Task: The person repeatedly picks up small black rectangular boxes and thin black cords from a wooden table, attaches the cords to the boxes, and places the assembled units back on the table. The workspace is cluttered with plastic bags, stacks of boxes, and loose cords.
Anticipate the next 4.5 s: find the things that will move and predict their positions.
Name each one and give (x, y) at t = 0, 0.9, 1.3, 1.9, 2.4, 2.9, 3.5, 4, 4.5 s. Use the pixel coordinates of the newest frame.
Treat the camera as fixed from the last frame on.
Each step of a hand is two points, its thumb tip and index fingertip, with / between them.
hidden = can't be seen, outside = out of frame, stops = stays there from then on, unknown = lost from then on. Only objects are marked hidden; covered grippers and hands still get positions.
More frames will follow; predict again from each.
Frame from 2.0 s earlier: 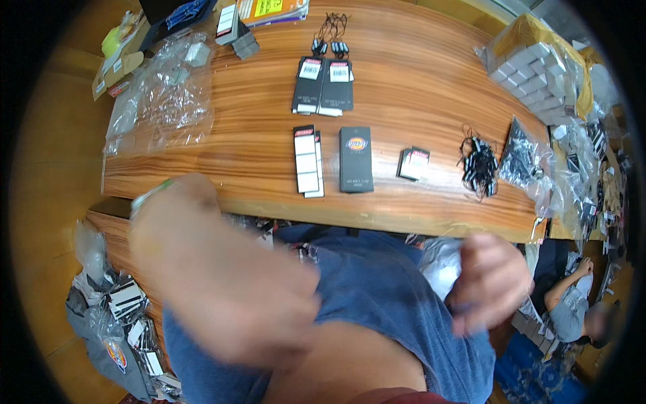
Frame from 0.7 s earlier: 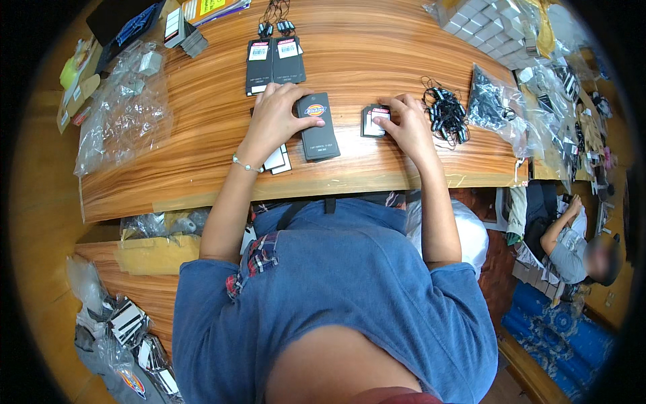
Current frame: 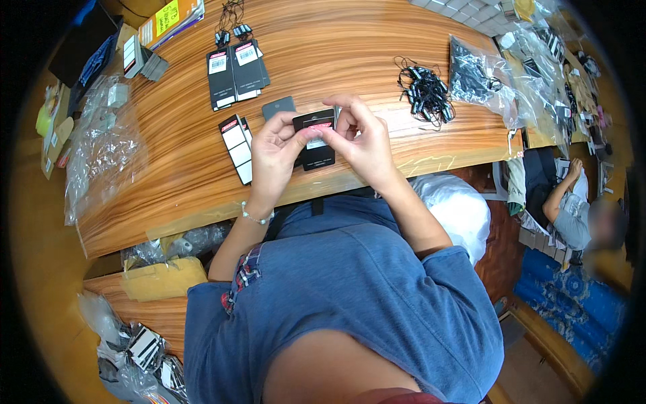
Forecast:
large black Dickies hang tag: (317, 141) (320, 135) (358, 81) (276, 47) (206, 11) (206, 17) (208, 15) (210, 18) outside
small barcode tag: (315, 132) (320, 132) (355, 76) (271, 41) (203, 4) (202, 6) (206, 5) (206, 6) hidden
black cord with plastic seal: hidden (444, 66) (373, 32) (291, 4) (249, 31) (253, 25) (256, 30) (257, 28) (245, 34)
left hand: (309, 130)/(307, 116) (309, 131)/(307, 118) (357, 71)/(365, 62) (282, 33)/(283, 27) (213, 1)/outside (224, 2)/outside (227, 5)/outside (228, 3)/outside (219, 6)/outside
right hand: (322, 132)/(325, 106) (455, 62)/(457, 60) (380, 16)/(375, 9) outside outside outside outside outside outside

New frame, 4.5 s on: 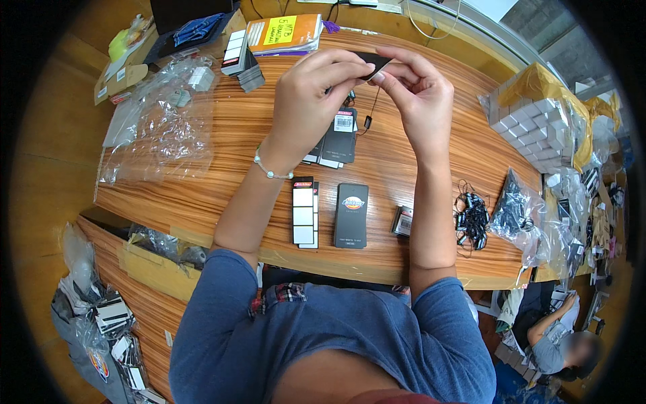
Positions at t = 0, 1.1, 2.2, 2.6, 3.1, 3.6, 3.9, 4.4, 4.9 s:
large black Dickies hang tag: (369, 65) (428, 118) (402, 127) (381, 129) (356, 123) (352, 132) (338, 124) (351, 129) (381, 105)
black cord with plastic seal: (368, 121) (420, 98) (393, 111) (384, 127) (371, 123) (369, 126) (355, 124) (364, 121) (387, 91)
long white label tag: (303, 210) (303, 210) (299, 198) (350, 82) (364, 73) (368, 75) (368, 74) (364, 69) (360, 82)
left hand: (361, 78)/(367, 68) (306, 177)/(305, 152) (289, 168)/(285, 157) (346, 62)/(339, 38) (358, 81)/(360, 70) (357, 86)/(359, 75) (354, 86)/(356, 74) (351, 78)/(359, 69) (358, 84)/(360, 80)
right hand: (378, 73)/(378, 54) (469, 60)/(468, 45) (427, 56)/(421, 45) (395, 65)/(401, 54) (377, 73)/(389, 60) (374, 74)/(383, 58) (373, 75)/(374, 54) (378, 66)/(368, 57) (472, 62)/(461, 58)

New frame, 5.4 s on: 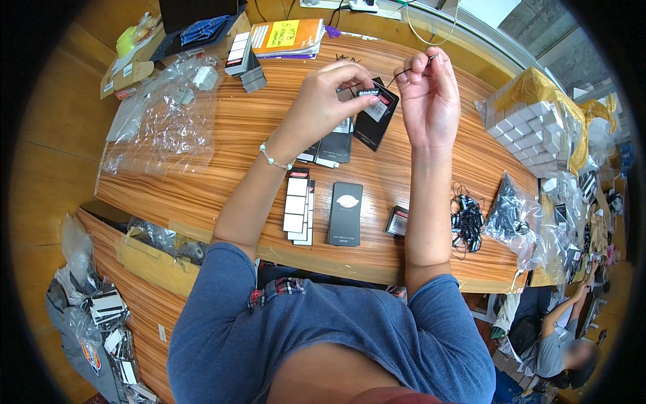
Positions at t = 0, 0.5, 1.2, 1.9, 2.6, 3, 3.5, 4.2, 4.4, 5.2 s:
large black Dickies hang tag: (376, 118) (353, 126) (342, 132) (355, 114) (300, 127) (335, 138) (341, 145) stops
small barcode tag: (378, 107) (364, 113) (344, 122) (321, 112) (307, 106) (336, 118) (339, 124) stops
black cord with plastic seal: (369, 92) (355, 71) (357, 85) (378, 54) (340, 69) (360, 75) (349, 91) (348, 97) stops
long white label tag: hidden hidden hidden hidden (287, 146) (321, 149) stops
large black Dickies hang tag: (345, 213) (345, 213) (345, 213) (345, 213) (345, 213) (345, 213) (345, 213) (345, 213) (347, 214) (360, 233)
small barcode tag: (398, 222) (398, 222) (398, 222) (398, 222) (398, 222) (398, 222) (398, 222) (398, 222) (400, 222) (359, 223)
left hand: (374, 100)/(369, 86) (359, 79)/(357, 65) (353, 87)/(356, 79) (358, 80)/(358, 51) (316, 104)/(319, 88) (345, 121)/(344, 105) (298, 99)/(286, 89) (339, 156)/(338, 135) (345, 210)/(345, 178) (350, 219)/(356, 195)
right hand: (441, 58)/(431, 51) (374, 73)/(380, 64) (364, 83)/(372, 74) (380, 62)/(370, 67) (368, 24)/(354, 27) (383, 18)/(368, 22) (353, 47)/(345, 52) (416, 97)/(413, 88) (405, 220)/(412, 200) (401, 226)/(413, 210)

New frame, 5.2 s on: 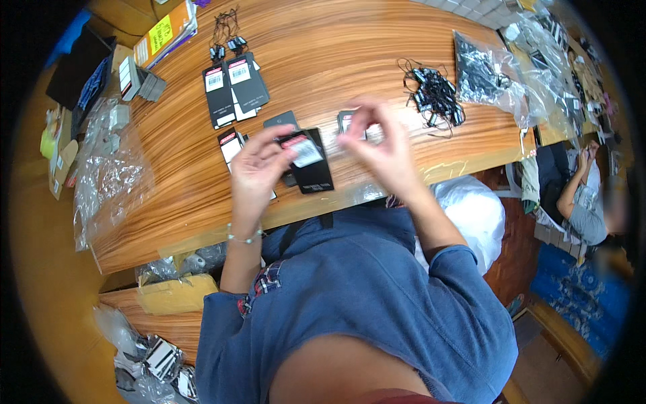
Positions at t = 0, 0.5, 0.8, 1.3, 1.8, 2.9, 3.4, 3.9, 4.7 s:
large black Dickies hang tag: (309, 161) (277, 68) (282, 62) (272, 55) (285, 56) (263, 52) (217, 28) stops
small barcode tag: (302, 150) (266, 50) (278, 55) (268, 49) (282, 51) (262, 42) (215, 22) (212, 23) (213, 28)
black cord with plastic seal: hidden (437, 120) (466, 88) (476, 71) (504, 38) (269, 18) (245, 35) (246, 44) (245, 49)
left hand: (290, 152)/(284, 125) (256, 57)/(254, 18) (271, 53)/(272, 43) (263, 48)/(267, 38) (276, 50)/(284, 36) (261, 41)/(263, 28) (216, 22)/(205, 16) (218, 24)/(211, 17) (224, 31)/(216, 27)
right hand: (349, 130)/(354, 107) (443, 121)/(441, 114) (461, 91)/(466, 87) (464, 73)/(476, 70) (512, 34)/(496, 21) outside (234, 0)/outside (229, 19)/(228, 3) (231, 24)/(227, 8)

